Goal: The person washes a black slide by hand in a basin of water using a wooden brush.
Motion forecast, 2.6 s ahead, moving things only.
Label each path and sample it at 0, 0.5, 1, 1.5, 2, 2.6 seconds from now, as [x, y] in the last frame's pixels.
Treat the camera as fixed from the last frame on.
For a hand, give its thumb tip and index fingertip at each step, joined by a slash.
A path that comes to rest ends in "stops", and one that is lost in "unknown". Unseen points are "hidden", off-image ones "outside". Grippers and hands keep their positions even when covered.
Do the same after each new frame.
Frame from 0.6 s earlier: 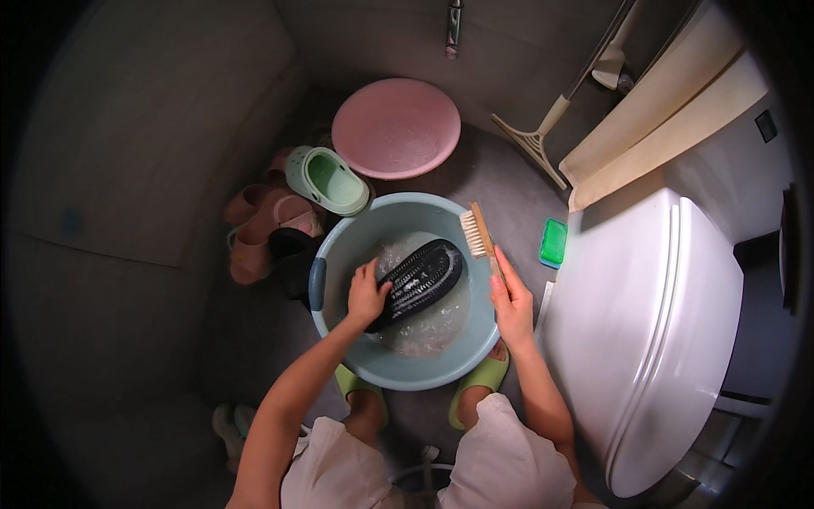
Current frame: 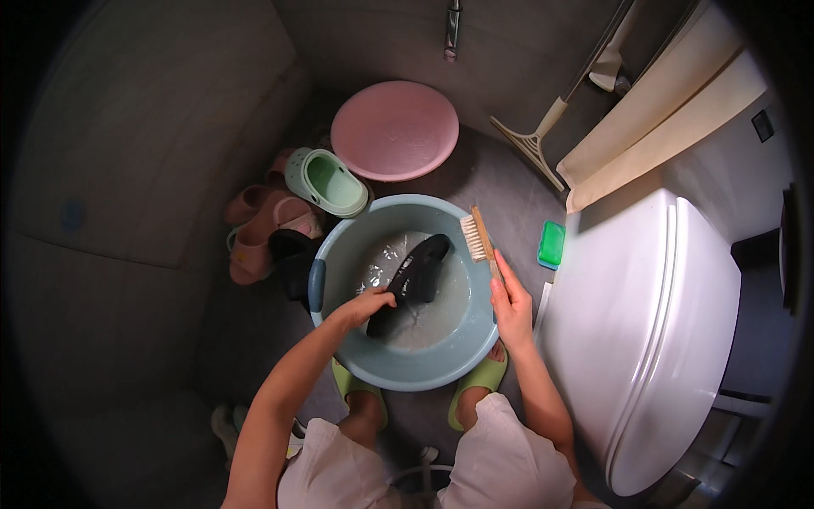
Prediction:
black slide sandal: [412, 280] [426, 297] [394, 290] [382, 279] [420, 293] [399, 252]
wooden scrub brush: [483, 244] [479, 249] [455, 265] [460, 261] [466, 259] [483, 247]
left hand: [396, 306]/[398, 288] [405, 316]/[394, 297] [383, 293]/[369, 282] [369, 296]/[356, 271] [407, 309]/[398, 303] [358, 261]/[354, 249]
right hand: [494, 281]/[498, 252] [489, 283]/[494, 254] [471, 293]/[471, 264] [473, 292]/[474, 265] [481, 293]/[483, 264] [494, 286]/[497, 256]

